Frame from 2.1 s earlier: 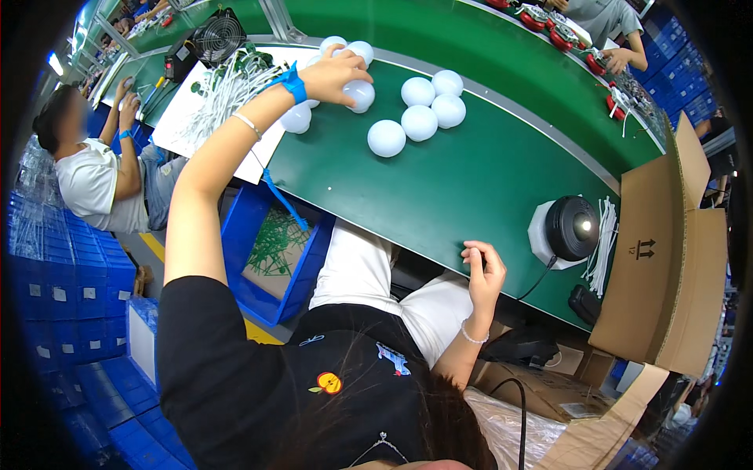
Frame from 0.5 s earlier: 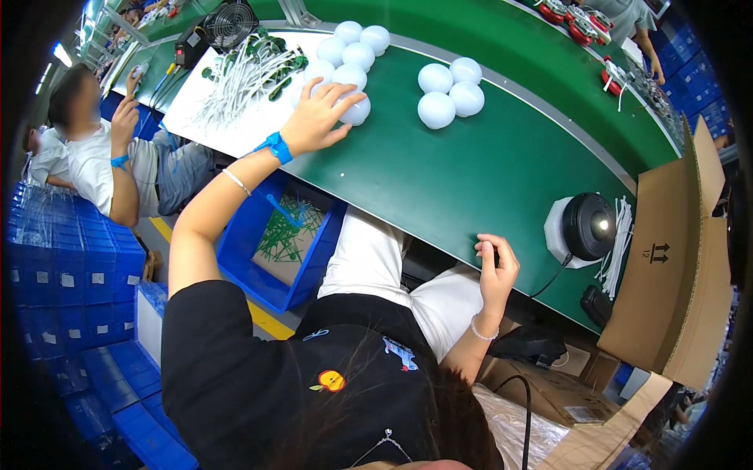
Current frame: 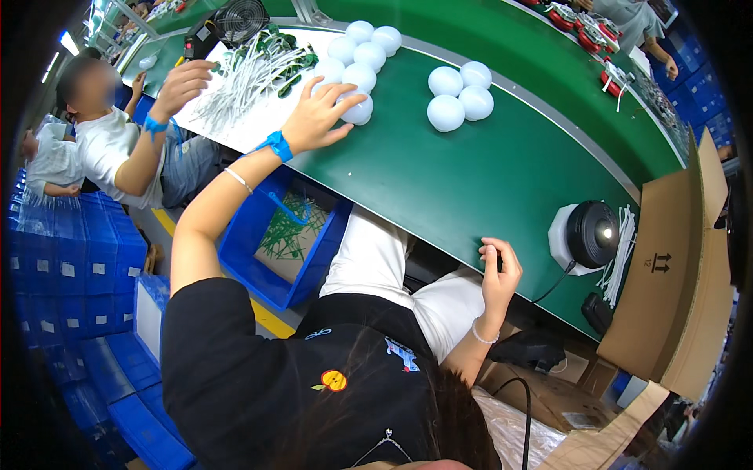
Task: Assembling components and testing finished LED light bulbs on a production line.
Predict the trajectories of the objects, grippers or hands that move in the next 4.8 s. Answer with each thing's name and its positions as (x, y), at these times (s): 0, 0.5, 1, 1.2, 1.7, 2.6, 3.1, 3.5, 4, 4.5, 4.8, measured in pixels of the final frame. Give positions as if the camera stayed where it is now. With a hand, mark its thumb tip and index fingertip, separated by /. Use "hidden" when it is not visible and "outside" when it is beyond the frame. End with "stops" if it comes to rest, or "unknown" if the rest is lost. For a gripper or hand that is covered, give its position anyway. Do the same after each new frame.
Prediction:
white LED bulb: (446, 113) (446, 113) (446, 113) (446, 113) (446, 113) (431, 112) (409, 52) stops
white LED bulb: (445, 82) (445, 82) (445, 82) (445, 82) (445, 82) (445, 82) (445, 82) (445, 82) (438, 86) (390, 72) (390, 73)
left hand: (346, 124)/(365, 96) (341, 124)/(362, 97) (344, 126)/(361, 94) (353, 128)/(368, 95) (422, 148)/(437, 117) (425, 120)/(433, 112) (415, 55)/(419, 48) (415, 62)/(432, 42) (433, 100)/(448, 75) (396, 82)/(411, 59) (382, 84)/(408, 60)

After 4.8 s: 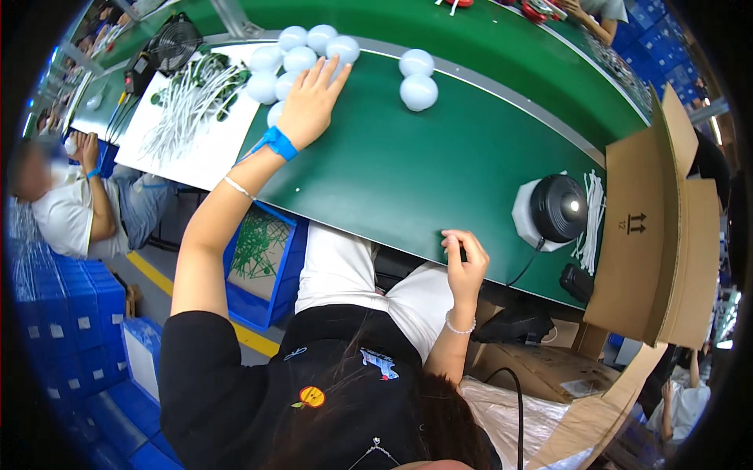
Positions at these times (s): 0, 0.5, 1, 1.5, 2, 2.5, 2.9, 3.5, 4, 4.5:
white LED bulb: (416, 65) (416, 65) (416, 65) (416, 65) (416, 65) (416, 65) (416, 65) (416, 65) (410, 85) (357, 127)
left hand: (320, 89)/(344, 60) (278, 62)/(257, 49) (258, 70)/(278, 39) (281, 71)/(281, 45) (278, 77)/(281, 40) (280, 70)/(279, 38) (301, 30)/(308, 24) (428, 54)/(436, 31) (417, 91)/(428, 87) (355, 144)/(377, 117)

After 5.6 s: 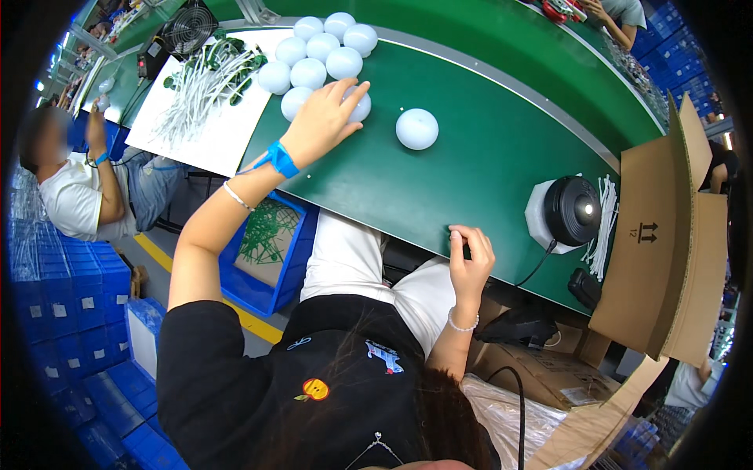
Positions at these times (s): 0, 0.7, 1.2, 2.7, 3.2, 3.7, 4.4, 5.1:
white LED bulb: (354, 103) (339, 91) stops
white LED bulb: (416, 129) (416, 129) (331, 171) hidden hidden hidden hidden hidden
left hand: (356, 124)/(367, 89) (414, 164)/(435, 129) (329, 187)/(345, 168) (391, 233)/(398, 222) (404, 239)/(406, 236) (475, 324)/(467, 326) (515, 448)/(526, 445) (506, 454)/(519, 448)
right hand: (455, 232)/(455, 232) (456, 231)/(455, 231) (456, 231)/(455, 232) (487, 251)/(472, 250) (506, 425)/(516, 423) outside outside outside/(517, 469)

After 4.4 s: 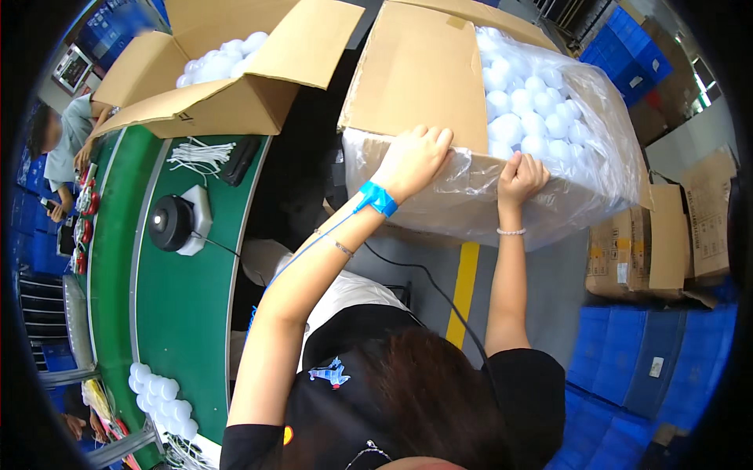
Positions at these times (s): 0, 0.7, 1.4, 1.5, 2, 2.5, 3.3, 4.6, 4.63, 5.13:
white LED bulb: hidden hidden hidden hidden hidden hidden hidden (155, 266) (156, 265) (159, 286)
left hand: (449, 158)/(443, 145) (466, 163)/(453, 150) (476, 158)/(463, 137) (470, 157)/(454, 132) (460, 174)/(441, 126) (453, 174)/(436, 126) (448, 177)/(430, 131) (159, 299)/(158, 301) (154, 302)/(159, 303) (160, 307)/(159, 298)
right hand: (517, 150)/(515, 168) (529, 113)/(527, 110) (521, 119)/(519, 118) (516, 122)/(512, 122) (526, 113)/(523, 112) (518, 123)/(517, 123) (523, 117)/(523, 119) (154, 268)/(154, 259) (153, 269)/(155, 259) (162, 301)/(151, 267)

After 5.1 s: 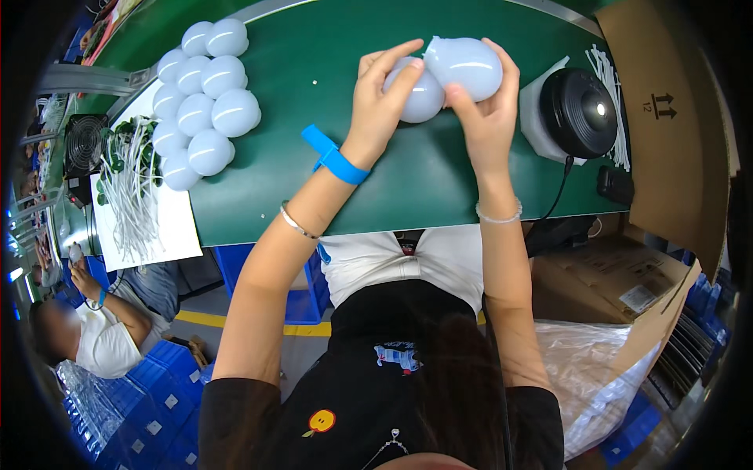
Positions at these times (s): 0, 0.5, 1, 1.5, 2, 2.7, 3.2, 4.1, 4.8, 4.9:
white LED bulb: (467, 69) (461, 74) (645, 182) (644, 143) (603, 96) (601, 91) (613, 111) (608, 100) (605, 110) (605, 96)
white LED bulb: (414, 92) (419, 125) (418, 136) (425, 117) (438, 114) stops
left hand: (414, 63)/(416, 48) (428, 79)/(432, 75) (429, 77)/(450, 103) (418, 71)/(436, 83) stops
right hand: (447, 83)/(489, 44) (430, 93)/(476, 50) (653, 212)/(650, 166) (644, 145)/(659, 133) (582, 107)/(617, 75) (575, 105)/(622, 76) (583, 120)/(638, 97) (581, 114)/(635, 94) (567, 118)/(630, 96) (557, 99)/(626, 86)

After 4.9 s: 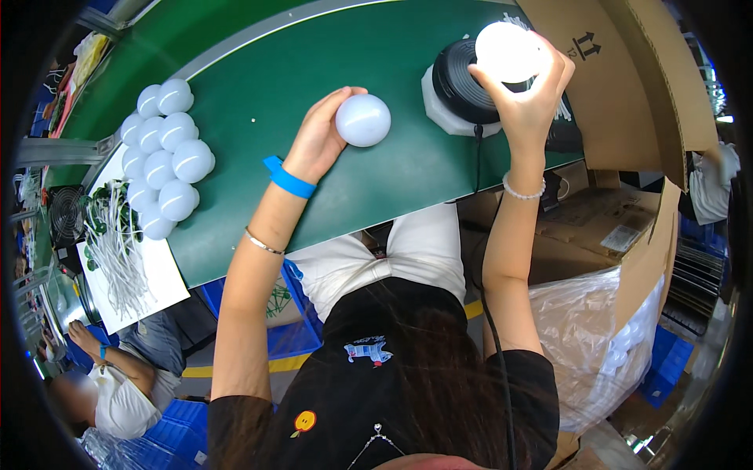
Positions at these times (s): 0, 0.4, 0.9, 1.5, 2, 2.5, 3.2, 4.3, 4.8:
white LED bulb: (508, 53) (520, 56) (241, 62) (201, 80) stops
white LED bulb: (364, 120) (368, 119) (386, 159) (393, 152) (371, 133) (530, 73) (516, 64) (516, 47) (508, 56)
left hand: (344, 89)/(364, 94) (351, 90)/(370, 93) (404, 120)/(413, 138) (405, 109)/(420, 102) (366, 103)/(390, 104) (364, 100)/(379, 99) stops
right hand: (469, 73)/(530, 36) (481, 58)/(547, 50) (255, 78)/(236, 36) (218, 74)/(219, 32) (357, 159)/(362, 105) (512, 86)/(552, 51) (499, 87)/(535, 44) (478, 58)/(539, 27) (482, 75)/(531, 36)

